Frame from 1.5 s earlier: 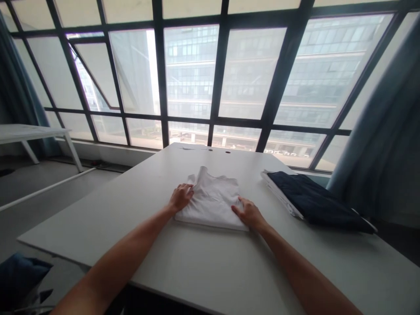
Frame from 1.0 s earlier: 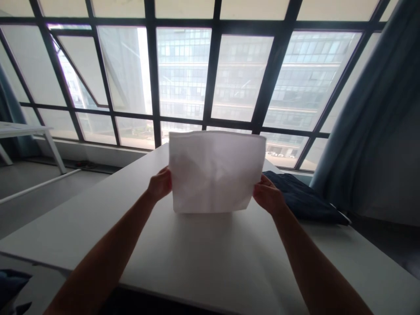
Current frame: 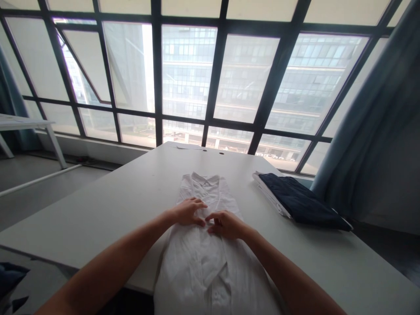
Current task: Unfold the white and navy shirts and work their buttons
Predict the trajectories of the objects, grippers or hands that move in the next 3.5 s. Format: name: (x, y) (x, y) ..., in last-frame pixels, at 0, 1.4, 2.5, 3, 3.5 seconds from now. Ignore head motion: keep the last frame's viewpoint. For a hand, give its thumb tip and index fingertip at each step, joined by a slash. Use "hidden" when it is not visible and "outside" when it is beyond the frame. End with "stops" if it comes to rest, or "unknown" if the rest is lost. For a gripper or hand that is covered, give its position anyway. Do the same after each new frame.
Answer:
white long-sleeved shirt: (209, 243) (210, 232) (209, 240) (207, 242) (208, 232)
left hand: (204, 226)/(208, 209) (193, 204)/(192, 205) (199, 228)/(202, 230) (208, 230)/(209, 230) (130, 152)/(123, 148)
right hand: (209, 229)/(206, 223) (234, 212)/(236, 216) (212, 226)/(224, 233) (215, 237)/(217, 239) (295, 176)/(285, 174)

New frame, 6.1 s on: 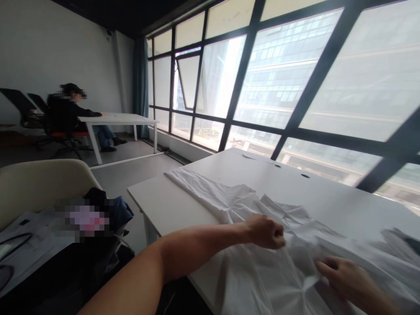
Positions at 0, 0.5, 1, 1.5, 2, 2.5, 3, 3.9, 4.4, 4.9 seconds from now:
white long-sleeved shirt: (279, 254) (288, 284) (291, 282) (301, 301) (301, 309) (311, 308) outside (312, 311) outside outside
left hand: (280, 241)/(278, 239) (290, 260)/(272, 261) (290, 250)/(284, 249) (303, 250)/(290, 250) (297, 242)/(292, 245) (303, 242)/(296, 244) (299, 291)/(283, 283) (275, 217)/(267, 215) (302, 251)/(289, 243) (297, 227)/(284, 227)
right hand: (310, 259)/(325, 271) (299, 247)/(300, 251) (305, 249)/(319, 273) (305, 246)/(301, 256) (300, 245)/(301, 248) (302, 246)/(300, 249) (322, 237)/(332, 263) (352, 259)/(333, 236) (335, 235)/(331, 237) (353, 241)/(345, 245)

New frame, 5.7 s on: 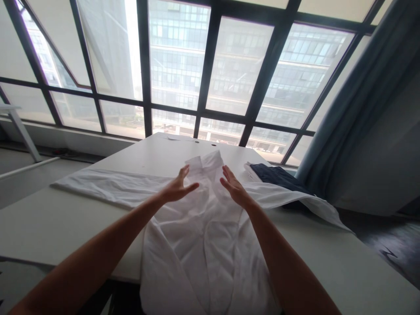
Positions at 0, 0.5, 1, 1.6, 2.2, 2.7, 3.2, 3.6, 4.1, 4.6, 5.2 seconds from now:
white long-sleeved shirt: (202, 232) (179, 220) (131, 183) (133, 161) (130, 169) stops
navy short-sleeved shirt: (277, 177) (277, 177) (277, 177) (277, 177) (285, 179) (249, 197) (219, 206) (192, 198) (192, 189) (193, 194) (200, 218)
left hand: (200, 186)/(196, 172) (171, 200)/(175, 188) (165, 183)/(154, 176) (166, 163)/(157, 162) (165, 163)/(157, 161) (189, 167)/(191, 177) (190, 194)/(194, 191) (182, 181)/(177, 186) (180, 170)/(182, 173) unknown
right hand: (220, 179)/(220, 168) (234, 192)/(232, 189) (216, 202)/(218, 196) (202, 175)/(206, 166) (283, 189)/(284, 189) (219, 197)/(213, 188) (231, 207)/(230, 192) (216, 212)/(211, 201) (228, 191)/(226, 185) (222, 195)/(222, 192) (239, 193)/(233, 186)

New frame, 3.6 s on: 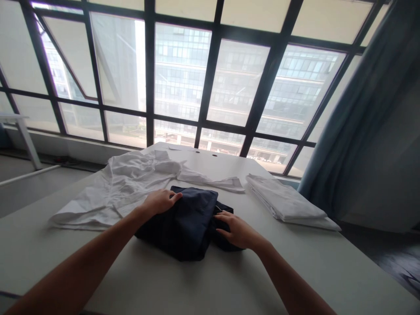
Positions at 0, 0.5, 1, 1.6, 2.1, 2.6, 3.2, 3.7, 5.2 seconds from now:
navy short-sleeved shirt: (189, 220) (190, 210) (192, 213) (198, 243) (198, 250) (209, 246) (203, 253) (204, 254) (209, 258)
left hand: (181, 195)/(176, 200) (178, 183)/(181, 186) unknown
right hand: (217, 231)/(211, 217) (229, 206)/(227, 200) (223, 211)/(223, 206) (241, 208)/(234, 199) (223, 221)/(218, 218) (272, 206)/(274, 195) (207, 219)/(208, 222) (206, 220)/(206, 221) (226, 218)/(222, 215)

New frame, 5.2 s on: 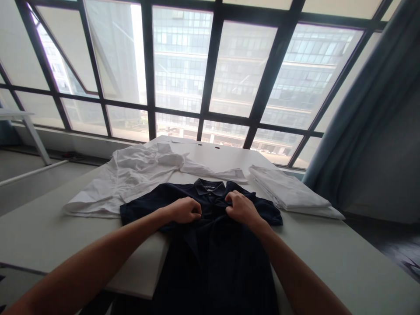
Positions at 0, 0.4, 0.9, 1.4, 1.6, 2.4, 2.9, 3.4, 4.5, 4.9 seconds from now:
left hand: (200, 218)/(200, 219) (207, 208)/(202, 214) (207, 206)/(203, 211) (192, 216)/(190, 220) (205, 214)/(193, 220) (198, 194)/(192, 194) (192, 193)/(197, 188) (194, 194)/(196, 192) (198, 192)/(202, 173) (179, 186)/(176, 169)
right hand: (229, 207)/(225, 204) (211, 202)/(211, 207) (209, 206)/(209, 209) (225, 198)/(225, 201) (216, 195)/(221, 202) (220, 197)/(222, 199) (222, 196)/(226, 196) (231, 192)/(229, 189) (225, 200)/(224, 171) (240, 199)/(241, 184)

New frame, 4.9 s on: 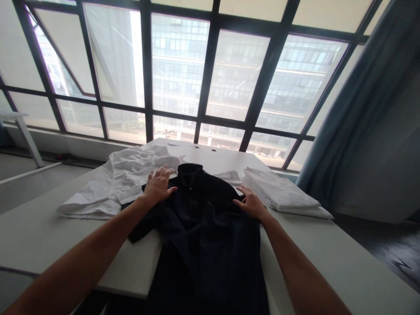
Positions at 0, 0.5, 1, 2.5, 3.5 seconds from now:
navy short-sleeved shirt: (207, 232) (205, 233) (122, 178) (126, 177) (126, 177)
second white long-sleeved shirt: (283, 190) (283, 190) (283, 190) (204, 230) (209, 236)
left hand: (175, 187)/(172, 171) (151, 166)/(151, 165) (125, 108)/(116, 102) unknown
right hand: (234, 200)/(236, 185) (235, 206)/(235, 205) (193, 152)/(196, 138) (229, 226)/(226, 211) (247, 190)/(237, 197)

